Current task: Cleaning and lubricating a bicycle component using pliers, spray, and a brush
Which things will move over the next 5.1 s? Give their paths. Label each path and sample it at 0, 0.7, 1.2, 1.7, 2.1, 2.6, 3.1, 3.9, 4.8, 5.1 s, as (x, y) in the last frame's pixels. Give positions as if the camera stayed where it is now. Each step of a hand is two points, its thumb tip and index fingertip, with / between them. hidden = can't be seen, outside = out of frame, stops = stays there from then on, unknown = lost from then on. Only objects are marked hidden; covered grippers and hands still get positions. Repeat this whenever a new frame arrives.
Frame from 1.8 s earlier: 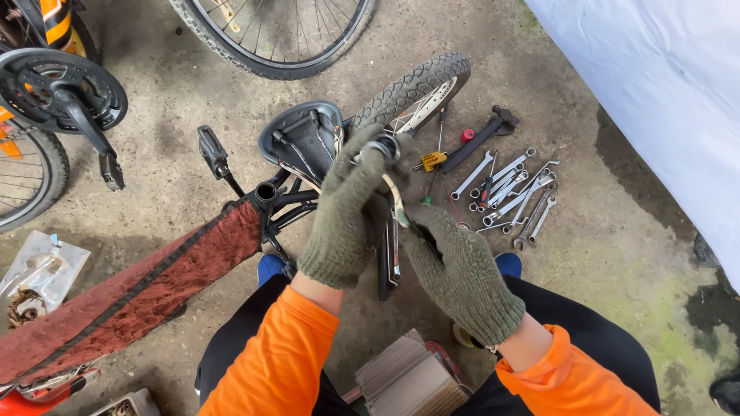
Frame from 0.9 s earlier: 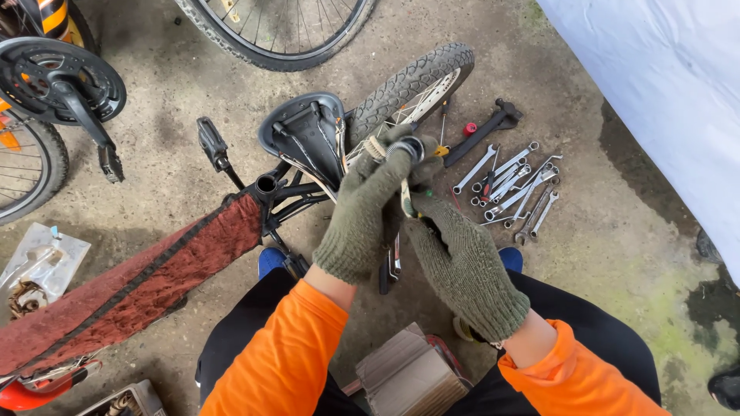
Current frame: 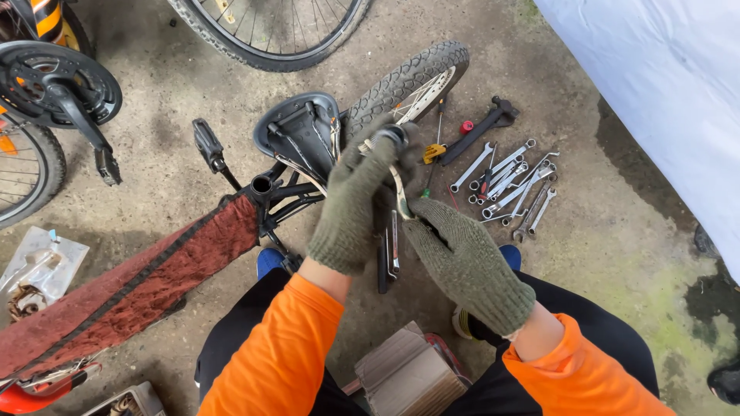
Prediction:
black metal saddle clamp: (391, 139) (403, 146) (369, 128) (396, 142) (383, 146) (389, 144) (387, 140) (404, 153) (371, 139) (362, 136)
white and green toothbrush: (400, 194) (412, 208) (407, 209) (421, 203) (421, 198) (422, 161) (413, 169) (416, 159) (405, 171) (404, 171)
left hand: (389, 141)/(389, 114) (403, 149)/(404, 118) (356, 134)/(362, 104) (394, 152)/(397, 119) (390, 150)/(406, 117) (390, 147)/(393, 116) (376, 149)/(381, 126) (405, 159)/(404, 143) (366, 144)/(365, 123) (356, 137)/(356, 116)
right hand: (409, 227)/(405, 208) (421, 248)/(404, 220) (430, 228)/(393, 228) (444, 233)/(407, 217) (439, 221)/(403, 220) (437, 200)/(449, 166) (430, 203)/(432, 173) (428, 202)/(428, 176) (428, 212)/(428, 179) (427, 212)/(431, 181)

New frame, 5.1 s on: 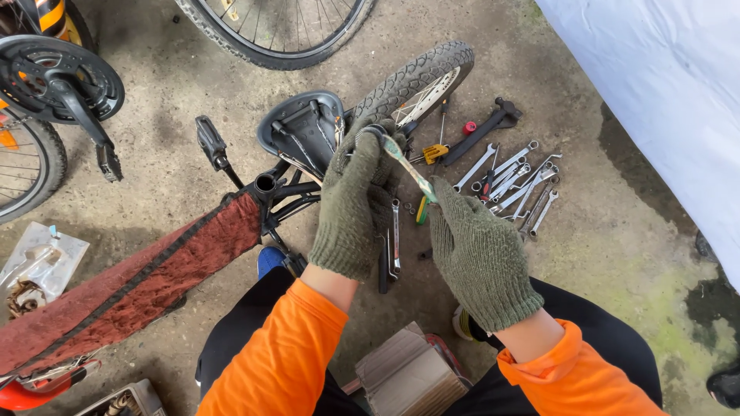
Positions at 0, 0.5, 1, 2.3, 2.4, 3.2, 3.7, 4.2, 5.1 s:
black metal saddle clamp: (371, 136) (389, 145) (391, 143) (414, 162) (399, 149) (378, 141) (380, 136) (384, 137) (397, 156)
white and green toothbrush: (413, 172) (421, 167) (419, 170) (436, 166) (438, 164) (420, 170) (419, 173) (410, 177) (430, 165)
left hand: (366, 137)/(365, 116) (391, 152)/(381, 129) (394, 149)/(389, 123) (422, 182)/(415, 140) (406, 170)/(395, 119) (363, 141)/(384, 133) (362, 137)/(383, 111) (368, 137)/(382, 117) (389, 150)/(400, 128)
right hand: (435, 214)/(440, 182) (438, 211)/(444, 178) (439, 214)/(443, 177) (454, 219)/(451, 178) (457, 214)/(454, 173) (440, 213)/(438, 183) (432, 217)/(431, 194) (431, 217)/(432, 190) (438, 210)/(436, 192)

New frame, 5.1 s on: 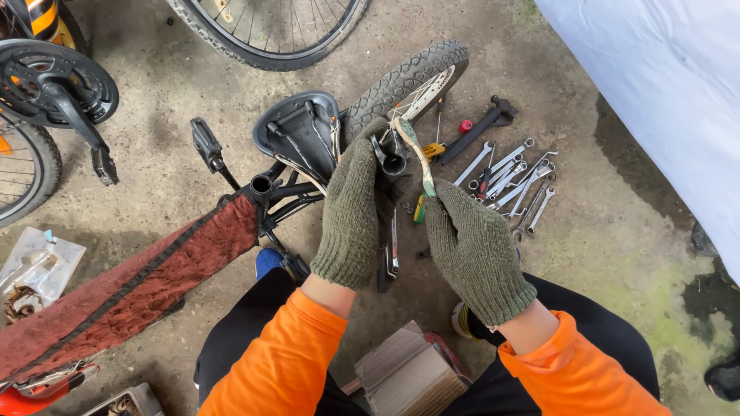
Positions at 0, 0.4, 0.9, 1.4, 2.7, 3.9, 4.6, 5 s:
black metal saddle clamp: (388, 154) (377, 138) (381, 142) (378, 139) (382, 157) (362, 159) (344, 153) (333, 146)
white and green toothbrush: (422, 162) (413, 176) (420, 170) (414, 170) (418, 166) (402, 180) (388, 188) (376, 193)
left hand: (379, 148)/(390, 125) (383, 143)/(385, 125) (378, 150)/(390, 121) (372, 144)/(378, 120) (355, 152)/(375, 139) (334, 126)/(358, 130) (315, 122)/(351, 133) (285, 123)/(340, 121)
right hand: (431, 207)/(429, 189) (418, 227)/(417, 206) (417, 221)/(422, 195) (418, 224)/(414, 204) (427, 215)/(423, 195) (427, 221)/(422, 190) (415, 225)/(415, 176) (409, 246)/(391, 204)

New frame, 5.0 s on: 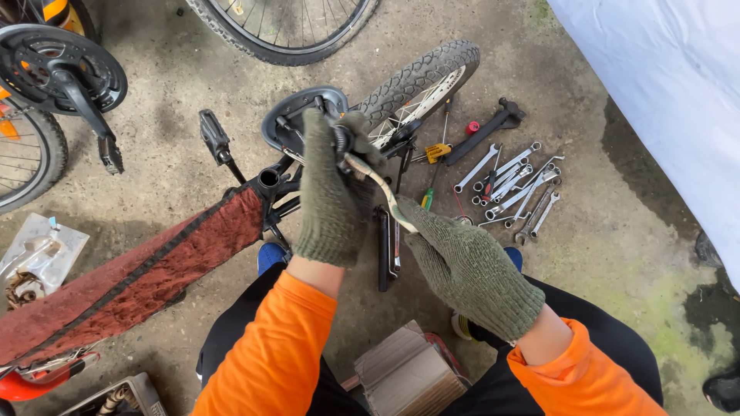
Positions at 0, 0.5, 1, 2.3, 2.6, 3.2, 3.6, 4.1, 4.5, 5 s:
black metal saddle clamp: (343, 143) (359, 152) (342, 146) (386, 158) (369, 154) (371, 153) (378, 158) (398, 168) (391, 166) (388, 158)
white and green toothbrush: (385, 192) (391, 211) (406, 190) (412, 176) (398, 180) (402, 174) (400, 187) (409, 188) (406, 173) (410, 211)
left hand: (297, 119)/(351, 119) (320, 134)/(379, 132) (308, 123)/(338, 126) (356, 134)/(399, 140) (355, 135)/(380, 143) (348, 123)/(375, 131) (353, 129)/(398, 136) (380, 143)/(415, 152) (375, 142)/(407, 161) (370, 141)/(411, 143)
right hand: (416, 245)/(399, 204) (428, 252)/(395, 224) (447, 240)/(429, 209) (443, 217)/(433, 173) (428, 224)/(425, 189) (430, 223)/(425, 180) (426, 232)/(418, 190) (429, 232)/(418, 183) (419, 232)/(418, 201) (433, 236)/(401, 226)

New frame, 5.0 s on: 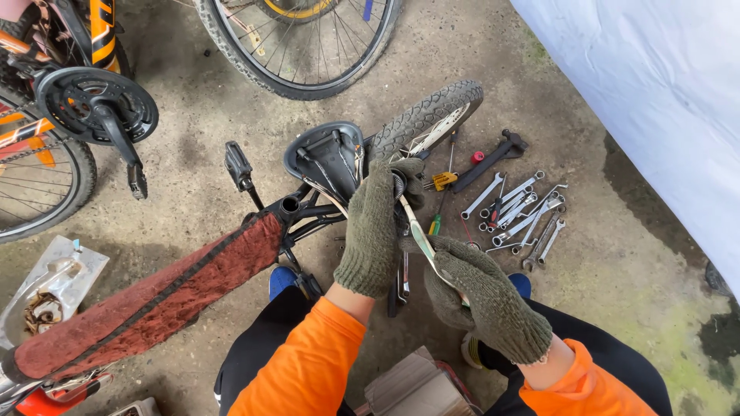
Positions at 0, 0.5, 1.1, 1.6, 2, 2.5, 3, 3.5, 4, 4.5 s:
black metal saddle clamp: (398, 185) (404, 189) (410, 191) (411, 165) (405, 163) (403, 164) (405, 170) (396, 172) (401, 183) (398, 202)
white and green toothbrush: (417, 233) (422, 239) (434, 236) (429, 212) (422, 209) (426, 207) (425, 210) (428, 216) (431, 223) (432, 238)
left hand: (381, 169)/(419, 171) (392, 173)/(425, 175) (397, 175)/(433, 178) (405, 171)/(416, 146) (391, 173)/(401, 143) (382, 173)/(402, 135) (384, 185)/(396, 141) (371, 188)/(389, 143) (374, 202)/(394, 150) (391, 226)/(396, 165)
right hand: (439, 258)/(410, 248) (444, 260)/(407, 252) (459, 257)/(419, 246) (456, 262)/(431, 237) (440, 274)/(433, 251) (445, 264)/(433, 228) (456, 270)/(440, 239) (460, 269)/(441, 250) (458, 276)/(439, 244) (458, 286)/(443, 259)

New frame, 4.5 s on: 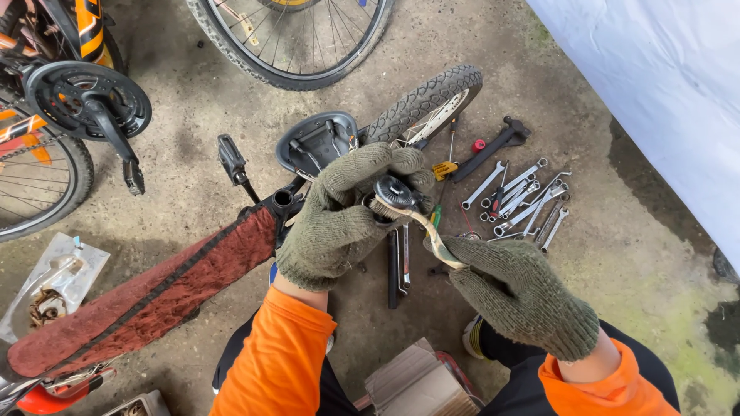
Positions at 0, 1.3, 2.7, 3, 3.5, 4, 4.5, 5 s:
black metal saddle clamp: (393, 194) (405, 184) (398, 166) (404, 162) (406, 153) (392, 151) stops
white and green toothbrush: (430, 231) (441, 218) (457, 186) (445, 181) (438, 185) (425, 183) stops
left hand: (386, 219)/(391, 156) (383, 215)/(388, 145) (400, 185)/(406, 131) (409, 180)/(410, 127) (407, 164)/(408, 129) (387, 158)/(384, 121) stops
right hand: (457, 279)/(442, 252) (480, 269)/(459, 238) (489, 238)/(476, 203) (474, 229)/(469, 186) (465, 227)/(457, 182) (458, 230)/(454, 187) (455, 223)/(449, 182) (457, 225)/(450, 181)

